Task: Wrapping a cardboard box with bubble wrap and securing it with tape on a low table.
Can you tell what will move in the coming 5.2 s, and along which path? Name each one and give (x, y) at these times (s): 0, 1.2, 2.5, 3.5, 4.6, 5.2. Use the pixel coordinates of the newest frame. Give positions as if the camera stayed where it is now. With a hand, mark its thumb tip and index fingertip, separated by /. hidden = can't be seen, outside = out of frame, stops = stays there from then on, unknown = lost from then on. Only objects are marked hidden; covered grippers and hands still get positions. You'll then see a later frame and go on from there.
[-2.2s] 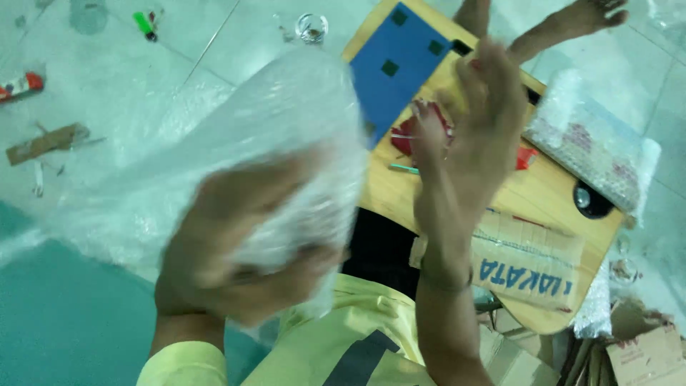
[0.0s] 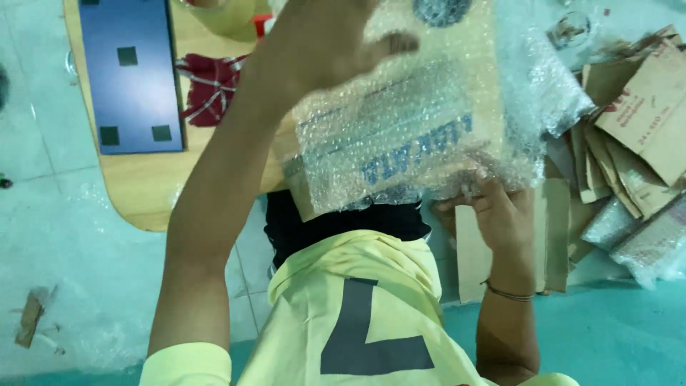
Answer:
bubble wrap sheet: (407, 91) (380, 85) (374, 63) (372, 63) (371, 72) (391, 43)
cardboard box with blue lettering: (381, 134) (381, 134) (381, 134) (384, 147) (353, 231) (392, 251)
red tape dispenser: (268, 26) (268, 26) (192, 35) (189, 47) stops
right hand: (482, 176)/(478, 154) (378, 202)/(384, 183) (378, 200)/(382, 177) (384, 205)/(403, 158) (423, 219)/(378, 159) (640, 242)/(544, 166)

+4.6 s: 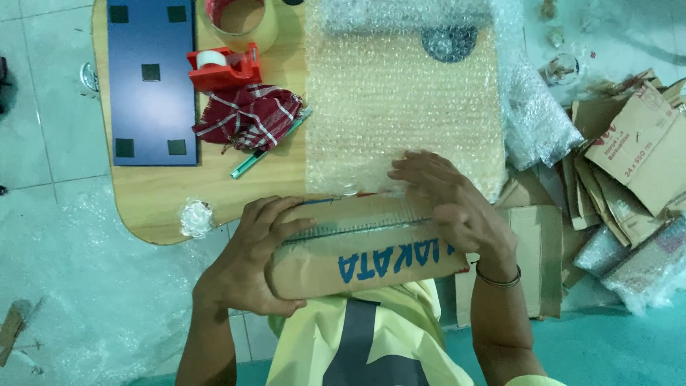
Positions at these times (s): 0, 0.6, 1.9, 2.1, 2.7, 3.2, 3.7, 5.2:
bubble wrap sheet: (405, 94) (431, 71) stops
cardboard box with blue lettering: (370, 242) (411, 260) (412, 134) (411, 133) (411, 136) (414, 119) (415, 118) (407, 120)
left hand: (301, 303)/(314, 220) (305, 316)/(339, 242) (333, 187)/(365, 125) (333, 187)/(366, 124) (325, 189)/(363, 126) (330, 172)/(366, 110) (329, 178)/(368, 110) (357, 170)/(360, 162)
right hand: (440, 230)/(395, 175) (644, 256)/(552, 185) (463, 191)/(461, 97) (463, 199)/(460, 102) (464, 192)/(488, 102) (458, 192)/(500, 92) (447, 205)/(470, 136) (489, 174)/(489, 166)

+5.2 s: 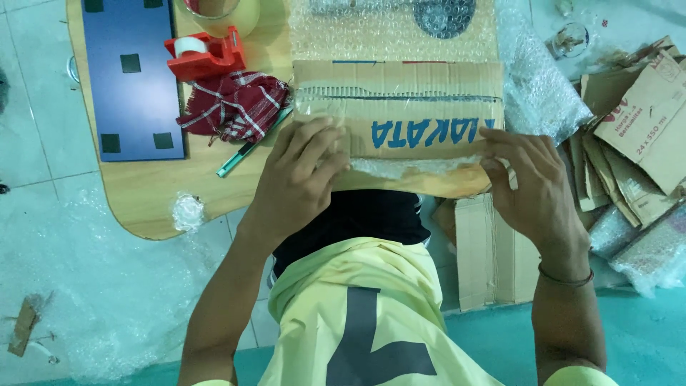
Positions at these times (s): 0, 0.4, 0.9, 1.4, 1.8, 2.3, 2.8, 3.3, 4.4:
bubble wrap sheet: (394, 51) (392, 47) (390, 44) (383, 41) (373, 35) (372, 33) (371, 31) (372, 31) (353, 37)
red tape dispenser: (205, 56) (205, 56) (205, 56) (205, 56) (205, 56) (205, 56) (210, 53) (319, 132) (326, 133)
left hand: (342, 162)/(344, 154) (345, 143)/(347, 137) (348, 138)/(344, 126) (347, 135)/(333, 124) (332, 139)/(323, 126) (299, 123)/(289, 118) (213, 76)/(182, 18) (329, 159)/(312, 102) (330, 159)/(318, 107)
right hand: (487, 160)/(486, 152) (482, 129)/(481, 123) (471, 130)/(480, 126) (365, 139)/(382, 132) (360, 136)/(383, 121) (365, 131)/(384, 116) (366, 134)/(381, 119) (380, 140)/(377, 118) (336, 137)/(352, 130)

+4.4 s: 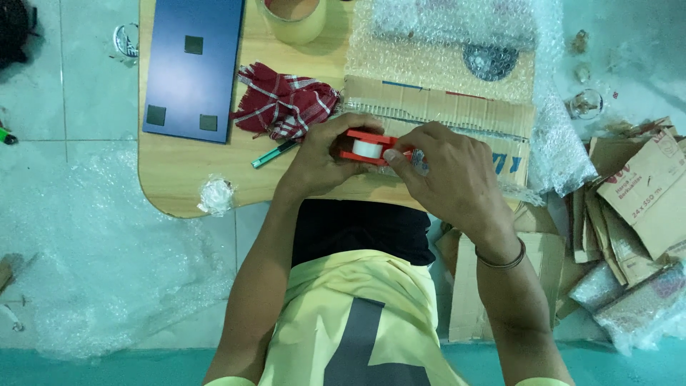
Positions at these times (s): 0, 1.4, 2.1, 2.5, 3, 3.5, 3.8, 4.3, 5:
red tape dispenser: (377, 149) (372, 140) (374, 142) (375, 146) (374, 174) (353, 216) (252, 149) (175, 150) (189, 152)
left hand: (379, 173)/(380, 125) (367, 160)/(363, 120) (371, 165)/(367, 125) (373, 168)/(368, 125) (370, 198)/(364, 148) (349, 234)/(340, 183) (272, 173)/(233, 130) (202, 164)/(154, 137) (384, 213)/(377, 185)
right hand: (395, 154)/(403, 151) (412, 142)/(415, 152) (413, 142)/(417, 154) (415, 145)/(415, 157) (421, 175)/(417, 185) (411, 211)/(408, 218) (418, 204)/(405, 197) (395, 201)/(434, 126) (384, 215)/(423, 163)

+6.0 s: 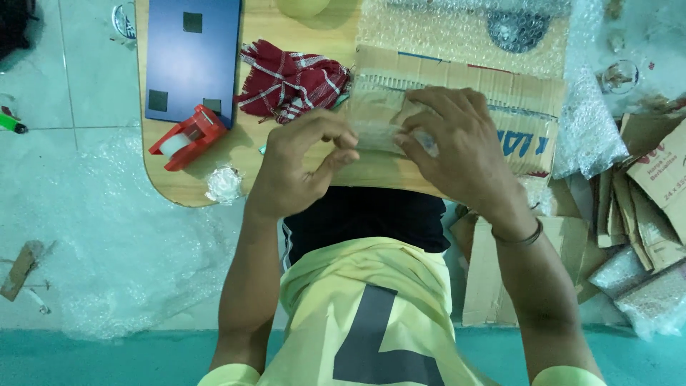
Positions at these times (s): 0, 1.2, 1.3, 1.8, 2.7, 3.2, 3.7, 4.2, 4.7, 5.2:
bubble wrap sheet: (461, 45) (479, 48) (477, 47) (475, 48) (470, 48) (461, 46) stops
red tape dispenser: (189, 138) (189, 138) (189, 138) (189, 138) (189, 138) (189, 138) (189, 136) (333, 193) (369, 201) (363, 203)
left hand: (357, 149)/(358, 146) (362, 99)/(380, 78) (361, 101)/(377, 79) (366, 108)/(381, 81) (370, 119)/(382, 81) (370, 111)/(360, 75) (204, 165)/(159, 126) (320, 200)/(319, 176) (354, 203)/(374, 191) (345, 205)/(358, 189)
right hand: (400, 136)/(407, 133) (402, 138)/(418, 97) (402, 138)/(419, 96) (401, 140)/(418, 95) (408, 140)/(416, 78) (460, 167)/(480, 145) (471, 218)/(462, 207) (425, 219)/(416, 224) (379, 221)/(393, 211) (400, 230)/(404, 230)

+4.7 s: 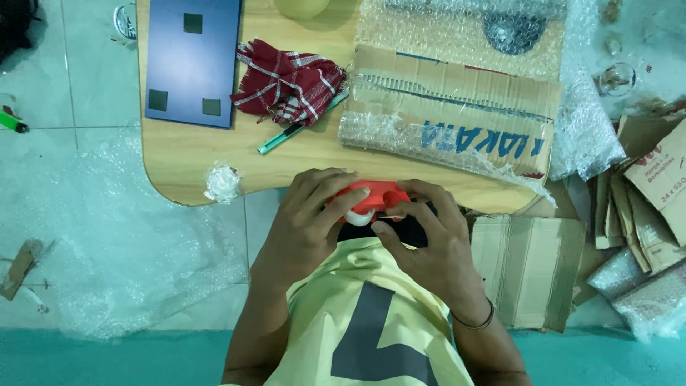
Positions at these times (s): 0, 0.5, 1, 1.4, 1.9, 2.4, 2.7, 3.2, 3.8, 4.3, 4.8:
bubble wrap sheet: (461, 45) (461, 45) (461, 45) (461, 45) (461, 45) (461, 45) (461, 45) (461, 45) (474, 52) (471, 62) (467, 63)
red tape dispenser: (367, 200) (361, 203) (358, 205) (360, 209) (331, 192) (230, 162) (201, 160) (214, 156) stops
left hand: (352, 203)/(371, 191) (343, 205)/(355, 189) (338, 208)/(346, 189) (345, 216)/(348, 190) (325, 199)/(320, 170) (240, 174)/(207, 147) (202, 186)/(176, 147) (381, 226)/(374, 183) (428, 162)/(422, 158) (435, 134)/(434, 133) (421, 137)/(424, 129)
right hand: (377, 221)/(391, 211) (398, 230)/(403, 230) (400, 229)/(404, 230) (402, 229)/(405, 228) (435, 231)/(446, 238) (429, 218)/(427, 206) (416, 225)/(439, 193) (410, 224)/(463, 161) (459, 159)/(489, 131) (456, 145)/(478, 123) (457, 146)/(474, 130)

